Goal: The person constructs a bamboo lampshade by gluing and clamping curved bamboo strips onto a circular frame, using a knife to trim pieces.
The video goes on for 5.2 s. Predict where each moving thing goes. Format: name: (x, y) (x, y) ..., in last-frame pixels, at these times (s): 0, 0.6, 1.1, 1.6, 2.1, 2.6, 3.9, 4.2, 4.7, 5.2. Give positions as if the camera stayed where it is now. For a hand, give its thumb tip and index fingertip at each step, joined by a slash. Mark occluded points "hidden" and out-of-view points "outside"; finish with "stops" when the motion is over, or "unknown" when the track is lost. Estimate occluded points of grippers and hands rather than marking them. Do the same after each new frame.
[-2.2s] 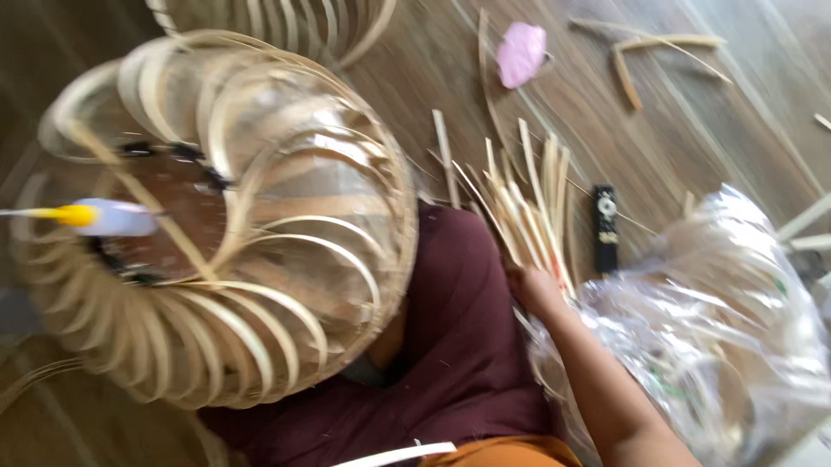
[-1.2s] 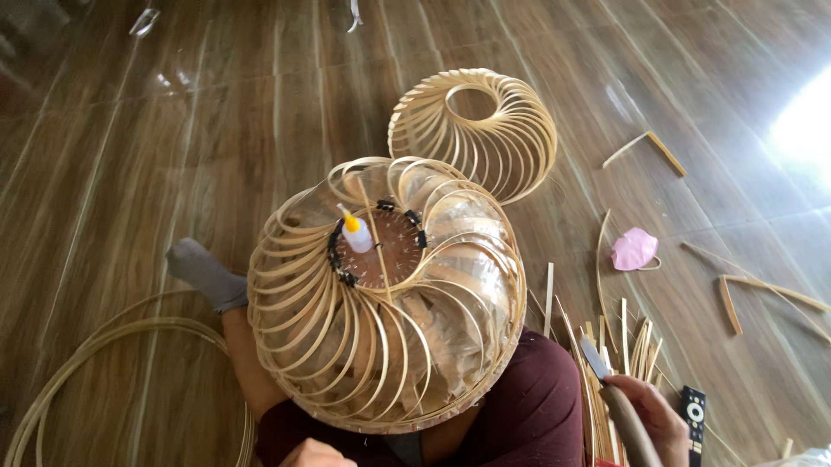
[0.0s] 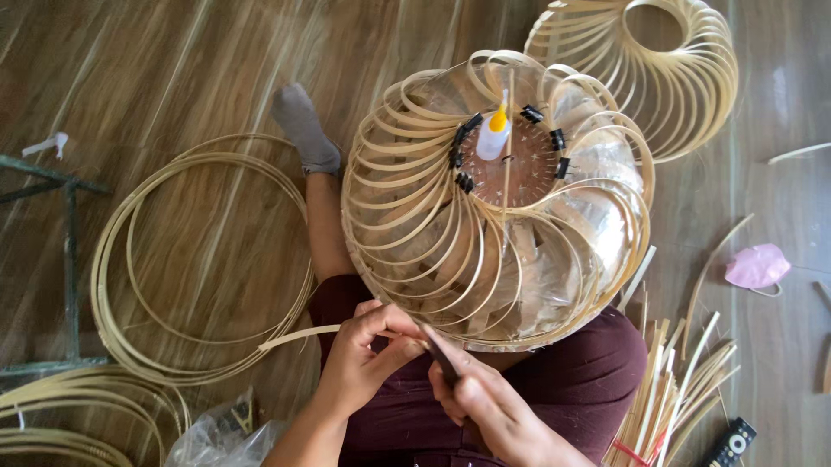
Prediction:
wooden-handled knife: (448, 370) (450, 386) (444, 393) (439, 398) (421, 375) (493, 389) (479, 388) (480, 397) (538, 403) (567, 399)
curved bamboo strip: (335, 328) (349, 325) (359, 320) (359, 339) (361, 335) (290, 354) (217, 330) (196, 323) (187, 346) (192, 390)
thin bamboo shaving: hidden hidden hidden hidden hidden (418, 343) (402, 329) (395, 344) (443, 343) (470, 338)
left hand: (419, 346)/(417, 336) (427, 356)/(417, 347) (430, 371)/(420, 363) (422, 378)/(418, 369) (402, 342)/(410, 336) (207, 355)/(248, 347) (272, 313)/(294, 309) (270, 314)/(278, 303) (323, 320)/(327, 307) (332, 327)/(331, 310)
right hand: (469, 387)/(430, 335) (462, 400)/(417, 355) (459, 408)/(425, 384) (449, 408)/(423, 387) (428, 370)/(405, 354) (502, 358)/(488, 348) (488, 358)/(465, 355) (492, 369)/(472, 365) (556, 372)/(538, 359) (585, 374)/(567, 365)

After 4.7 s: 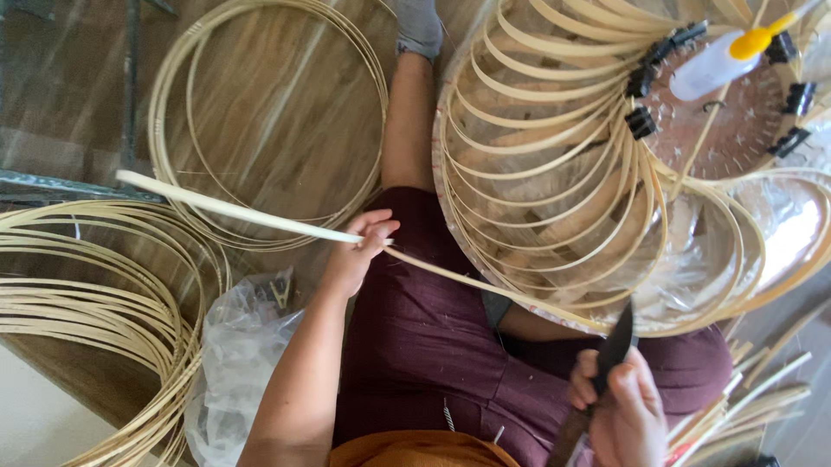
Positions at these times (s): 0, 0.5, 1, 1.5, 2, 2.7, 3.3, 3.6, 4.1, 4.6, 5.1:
wooden-handled knife: (592, 393) (622, 399) outside (704, 461) outside stops
curved bamboo strip: (247, 214) (244, 257) (261, 243) (362, 246) (590, 317) (722, 304) (703, 283) (700, 281) stops
thin bamboo shaving: (493, 291) (519, 293) (694, 326) outside stops
left hand: (383, 230)/(389, 217) (389, 239)/(392, 222) (382, 234)/(383, 216) (377, 238)/(379, 220) (604, 430)/(616, 427) (629, 281)/(660, 231) (631, 282)/(660, 236) (632, 285)/(655, 234) (626, 284)/(651, 234) (628, 280)/(655, 230) (626, 276)/(654, 226)
right hand: (633, 375)/(613, 353) (665, 388)/(643, 369) outside (690, 440)/(718, 453) (613, 393)/(682, 362) (716, 342)/(730, 307) (704, 325)/(713, 287) (701, 324)/(711, 288) (694, 325)/(703, 287) (695, 319)/(704, 282) (685, 318)/(696, 283)

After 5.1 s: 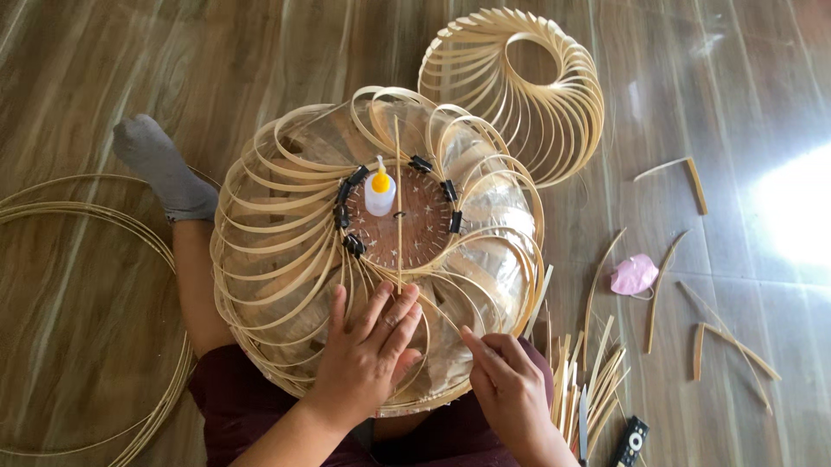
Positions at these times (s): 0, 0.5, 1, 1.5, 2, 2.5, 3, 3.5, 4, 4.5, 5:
curved bamboo strip: (464, 332) (516, 390) (516, 384) (502, 373) (484, 359) (463, 341) hidden hidden hidden hidden hidden
flat bamboo strip: hidden (615, 336) (555, 311) (566, 357) (534, 362) (518, 363) (504, 353) (510, 356) (526, 356) (534, 353) (541, 355)
left hand: (418, 353)/(416, 307) (428, 346)/(428, 300) (428, 348)/(429, 303) (427, 350)/(427, 303) (425, 352)/(422, 307) (427, 351)/(423, 306) (425, 352)/(420, 309) (426, 351)/(418, 307) (425, 353)/(420, 306) (431, 358)/(421, 303) (434, 358)/(424, 301)
right hand: (476, 363)/(467, 333) (587, 339)/(585, 328) (553, 325)/(545, 311) (529, 333)/(527, 309) (482, 324)/(465, 299) (466, 314)/(457, 294) (453, 323)/(436, 300) (451, 319)/(438, 298) (454, 299)/(451, 291) (455, 298)/(451, 289) (455, 297)/(451, 284)

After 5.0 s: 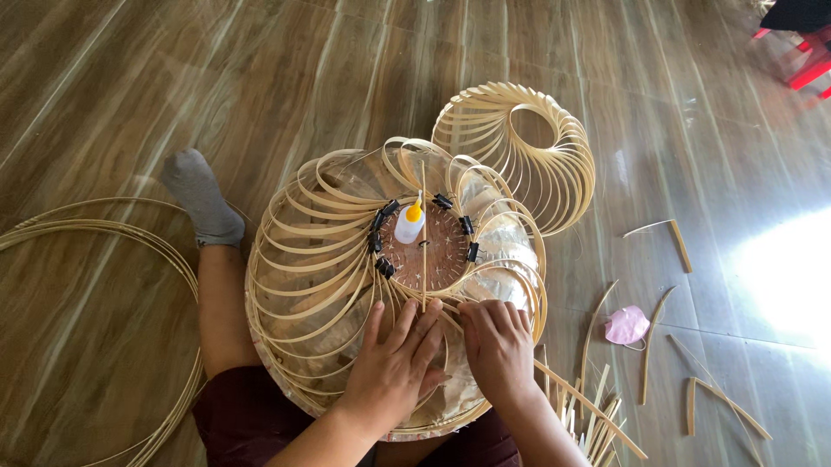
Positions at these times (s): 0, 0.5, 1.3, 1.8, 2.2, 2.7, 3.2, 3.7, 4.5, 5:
curved bamboo strip: hidden (506, 371) (521, 386) (503, 366) (489, 350) hidden hidden hidden hidden hidden
flat bamboo strip: (548, 372) (549, 371) (546, 367) (553, 374) (580, 401) (565, 397) (559, 396) (556, 383) (555, 377) (550, 368)
glue bottle with yellow cap: (410, 222) (410, 222) (410, 222) (416, 216) (489, 307) (468, 327) (456, 325) (448, 320) (455, 226) (407, 222)
left hand: (446, 376)/(439, 320) (449, 373)/(442, 318) (446, 364)/(450, 313) (445, 367)/(448, 314) (446, 366)/(449, 313) (444, 364)/(447, 312) (444, 362)/(447, 312) (445, 364)/(451, 323) (446, 360)/(450, 307) (443, 363)/(445, 310)
right hand: (467, 318)/(464, 305) (504, 326)/(506, 310) (532, 299)/(532, 277) (403, 229)/(427, 200) (477, 325)/(493, 286) (455, 334)/(473, 304) (438, 328)/(462, 303) (433, 324)/(452, 297) (438, 249)/(459, 216) (399, 243)/(421, 206)

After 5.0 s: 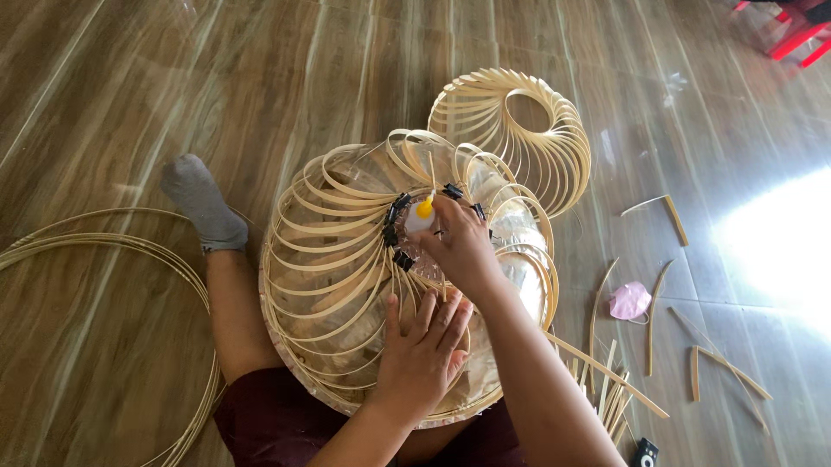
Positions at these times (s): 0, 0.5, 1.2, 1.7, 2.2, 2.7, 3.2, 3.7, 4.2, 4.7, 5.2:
curved bamboo strip: hidden hidden (558, 379) (586, 394) (578, 393) (575, 394) (577, 397) (590, 411) (540, 352) stops
black binder clip: (491, 236) (491, 236) (491, 236) (491, 236) (491, 236) (491, 236) (491, 236) (491, 230) (431, 267) stops
left hand: (467, 355)/(466, 302) (468, 351)/(468, 305) (468, 352)/(461, 313) (462, 350)/(453, 312) (465, 352)/(459, 310) (460, 353)/(464, 310) (463, 353)/(461, 314) (466, 351)/(473, 302) stops
right hand: (414, 238)/(433, 200) (451, 280)/(466, 255) (444, 289)/(455, 266) (448, 289)/(457, 260) (450, 288)/(455, 258) (450, 297)/(457, 271) (455, 291)/(464, 268) (487, 235)/(503, 245) (441, 271)/(448, 262) (434, 265)/(445, 263) (438, 269)/(441, 255)

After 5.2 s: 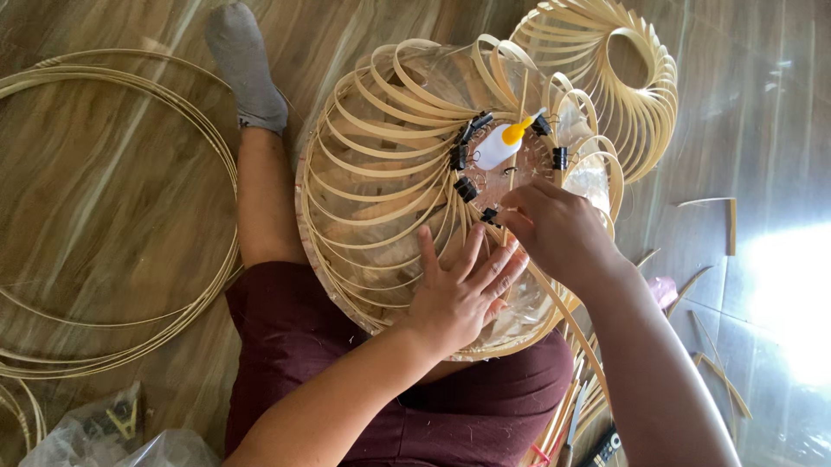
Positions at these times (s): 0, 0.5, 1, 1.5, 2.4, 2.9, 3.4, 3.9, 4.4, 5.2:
wooden-handled knife: (570, 438) (570, 438) (570, 438) (570, 438) (572, 446) outside outside (437, 395) (344, 393) (344, 405)
curved bamboo strip: (574, 324) (555, 311) (572, 345) stops
flat bamboo strip: hidden (601, 311) (623, 306) stops
black binder clip: (490, 217) (515, 217) stops
round mold with bamboo lampshade frame: (457, 200) (457, 200) (466, 202) (488, 212) (488, 212) (488, 212) (488, 212) (492, 202) (486, 197) (515, 212)
left hand: (503, 305)/(526, 256) (502, 305)/(523, 255) (501, 334)/(525, 288) (375, 354)/(359, 308) (355, 366)/(347, 330) outside/(497, 423) outside outside/(378, 424) outside/(250, 436) outside/(236, 451)
right hand: (505, 215)/(510, 201) (537, 350)/(544, 334) (459, 375)/(457, 352) (509, 379)/(499, 359) (557, 442)/(572, 438) outside outside (473, 384)/(478, 354) (479, 344)/(478, 332) outside/(554, 434)

